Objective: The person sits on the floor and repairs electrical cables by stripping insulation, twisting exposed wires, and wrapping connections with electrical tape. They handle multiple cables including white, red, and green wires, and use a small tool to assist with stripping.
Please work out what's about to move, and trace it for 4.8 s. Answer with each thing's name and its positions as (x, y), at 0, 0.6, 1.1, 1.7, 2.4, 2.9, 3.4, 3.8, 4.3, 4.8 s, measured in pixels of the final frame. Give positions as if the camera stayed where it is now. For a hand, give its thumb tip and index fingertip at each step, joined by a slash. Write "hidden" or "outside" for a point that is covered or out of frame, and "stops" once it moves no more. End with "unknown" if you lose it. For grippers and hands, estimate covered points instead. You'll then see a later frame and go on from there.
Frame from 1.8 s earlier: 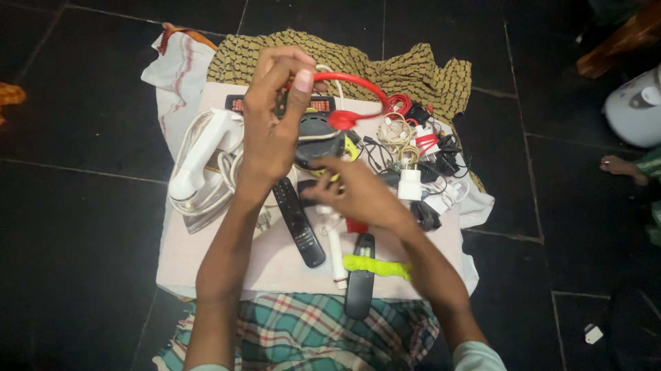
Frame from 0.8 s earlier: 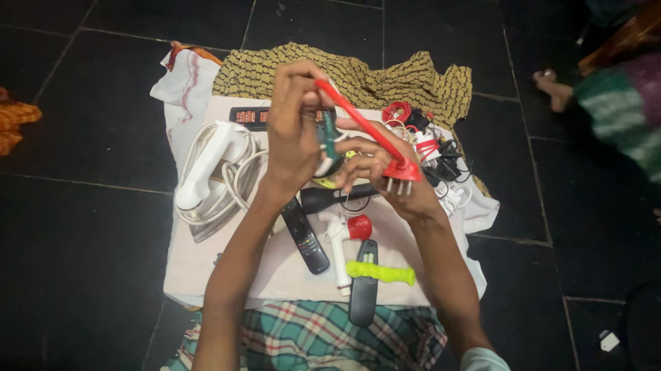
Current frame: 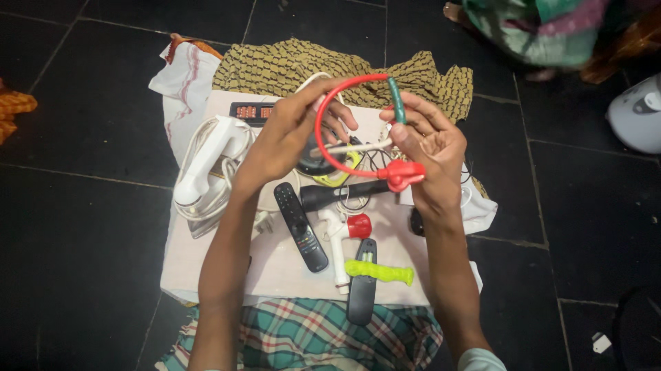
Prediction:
white cable spliced to red plug lead: (393, 129) (390, 125) (388, 133) (384, 135) (380, 138) (376, 141) (377, 143) (377, 144) (377, 146) (384, 122)
left hand: (330, 102)/(355, 75) (364, 117)/(364, 93) (314, 98)/(303, 30) (314, 99)/(290, 32) (311, 112)/(301, 100) (301, 111)/(295, 96) (307, 107)/(294, 73) (310, 107)/(297, 75) (307, 105)/(300, 76) (358, 121)/(358, 102)
right hand: (394, 129)/(401, 96) (386, 123)/(397, 91) (393, 119)/(402, 89) (391, 121)/(398, 92) (387, 124)/(393, 94) (383, 127)/(388, 98) (384, 128)/(388, 99) stops

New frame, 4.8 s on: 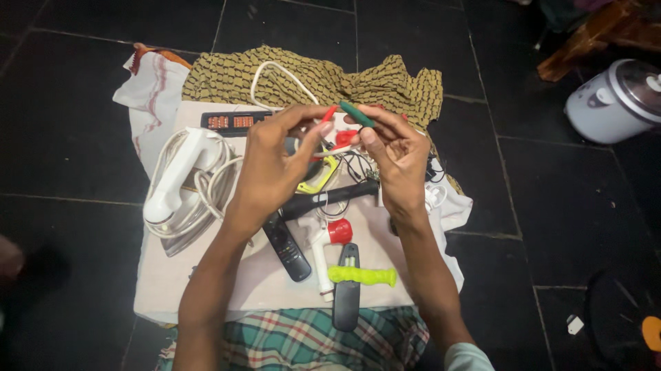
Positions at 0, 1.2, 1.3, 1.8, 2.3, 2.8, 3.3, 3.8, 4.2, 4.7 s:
white cable spliced to red plug lead: (353, 129) (361, 132) (361, 131) (364, 130) (366, 134) (366, 130) (394, 159) (376, 165) (280, 150) (312, 139)
left hand: (327, 129)/(326, 110) (324, 144)/(327, 127) (323, 143)/(324, 128) (330, 150)/(337, 134) (334, 145)/(335, 131) (335, 141)/(337, 129) (300, 99)/(299, 96) (274, 124)/(272, 116) (258, 87)/(265, 90) (302, 122)/(319, 115)
right hand: (362, 131)/(360, 108) (377, 137)/(371, 123) (373, 137)/(369, 123) (375, 131)/(375, 117) (378, 136)/(378, 125) (376, 132)/(373, 122) (445, 112)/(438, 99) (412, 115)/(406, 101) (332, 173)/(334, 164) (307, 173)/(312, 129)

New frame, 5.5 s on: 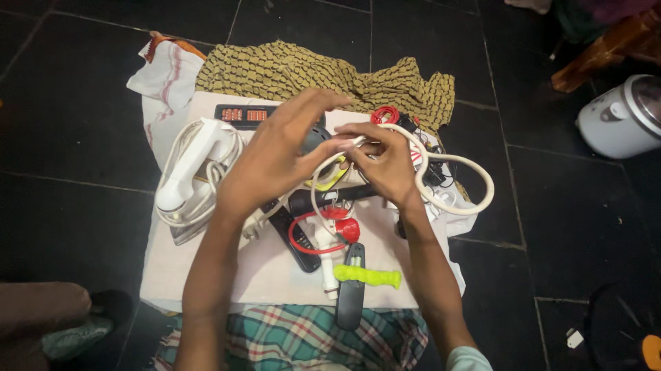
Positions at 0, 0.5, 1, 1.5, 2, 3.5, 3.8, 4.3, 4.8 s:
white cable spliced to red plug lead: (362, 141) (353, 139) (364, 141) (379, 145) (343, 139) (317, 135) (312, 160) (335, 174) (359, 173)
left hand: (343, 150)/(341, 104) (295, 156)/(287, 144) (290, 98)/(285, 91) (288, 77)/(289, 84) (317, 82)/(321, 97) (242, 64)/(267, 68) (267, 65)/(282, 81) (339, 98)/(357, 95) (375, 143)/(395, 135)
right hand: (347, 151)/(340, 129) (337, 146)/(349, 95) (337, 141)/(388, 70) (347, 125)/(378, 85) (345, 135)/(344, 110) (322, 155)/(325, 149) (309, 193)/(317, 192) (323, 204)/(326, 194) (366, 171)/(371, 166)

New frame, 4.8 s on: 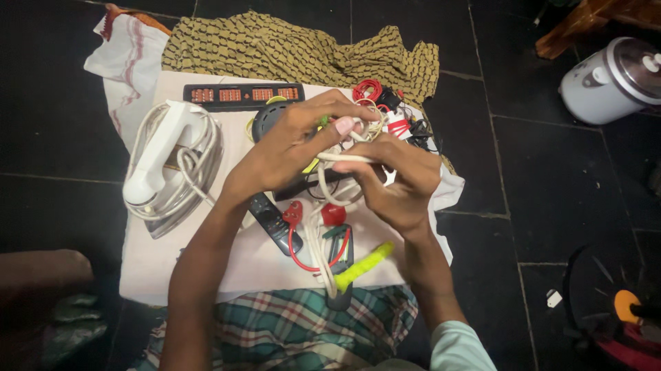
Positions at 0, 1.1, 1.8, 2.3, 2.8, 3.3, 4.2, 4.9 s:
white cable spliced to red plug lead: (336, 160) (352, 127) (301, 111) (274, 88) (258, 87) (248, 84) (243, 84) (238, 83)
black remote control: (274, 222) (274, 222) (274, 222) (274, 222) (246, 203) (287, 154) (331, 123) (357, 135)
neon yellow-green grip: (364, 266) (365, 267) (365, 267) (346, 273) (349, 295) (353, 289) stops
left hand: (351, 127)/(373, 118) (339, 128)/(345, 104) (242, 65)/(240, 40) (124, 49)/(97, 23) (160, 43)/(139, 32) (166, 42)/(154, 38) (171, 43)/(152, 22) (181, 45)/(164, 35)
right hand: (344, 157)/(349, 152) (378, 104)/(393, 98) (330, 116)/(351, 62) (248, 200)/(254, 185) (250, 230)/(264, 205) (289, 187)/(285, 151) (337, 128)/(335, 105) (364, 137)/(365, 118)

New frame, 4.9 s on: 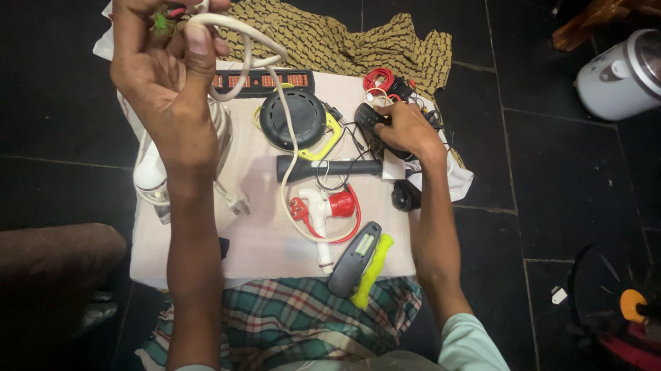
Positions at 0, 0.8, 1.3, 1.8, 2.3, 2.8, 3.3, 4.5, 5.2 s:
white cable spliced to red plug lead: (263, 64) (265, 67) (264, 67) (262, 70) (265, 72) (256, 67) (273, 80) (378, 186) (386, 148)
black remote control: (372, 124) (368, 131) (366, 132) (365, 130) (366, 128) (343, 145) (268, 195) (266, 225) (266, 225)
left hand: (209, 22)/(192, 12) (212, 25)/(200, 15) (214, 26)/(201, 13) (216, 27)/(200, 4) (219, 32)/(201, 5) (217, 26)/(198, 12) (268, 53)/(251, 20) (358, 192)/(380, 167) (376, 169)/(390, 117)
right hand: (379, 126)/(380, 107) (372, 129)/(375, 123) (372, 129)/(373, 117) (374, 128)/(374, 112) (369, 129)/(375, 126) (348, 171)/(350, 106) (260, 197)/(259, 167) (353, 182)/(386, 111) (392, 93)/(405, 131)

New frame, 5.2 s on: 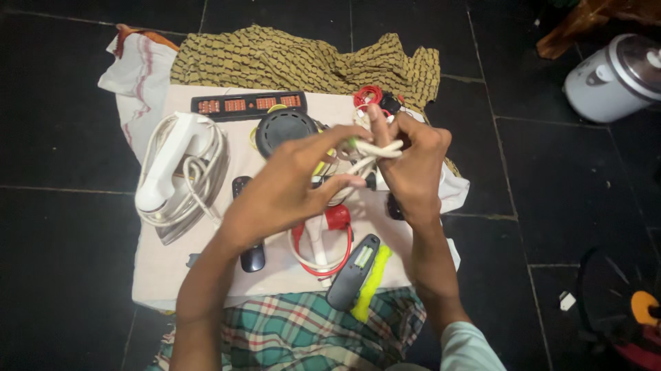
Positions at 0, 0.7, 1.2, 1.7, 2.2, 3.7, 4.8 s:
white cable spliced to red plug lead: (367, 163) (335, 159) (326, 151) (323, 151) (323, 134) (312, 129) (328, 137)
left hand: (357, 183)/(365, 134) (337, 146)/(345, 127) (338, 139)/(344, 124) (353, 137)/(352, 115) (301, 85)/(315, 107) (268, 70)/(276, 101) (301, 92)/(298, 93)
right hand: (369, 112)/(386, 146) (346, 165)/(346, 139) (355, 153)/(344, 144) (352, 136)/(329, 109) (367, 115)/(356, 137) (351, 123)/(345, 153) (332, 141)/(346, 122)

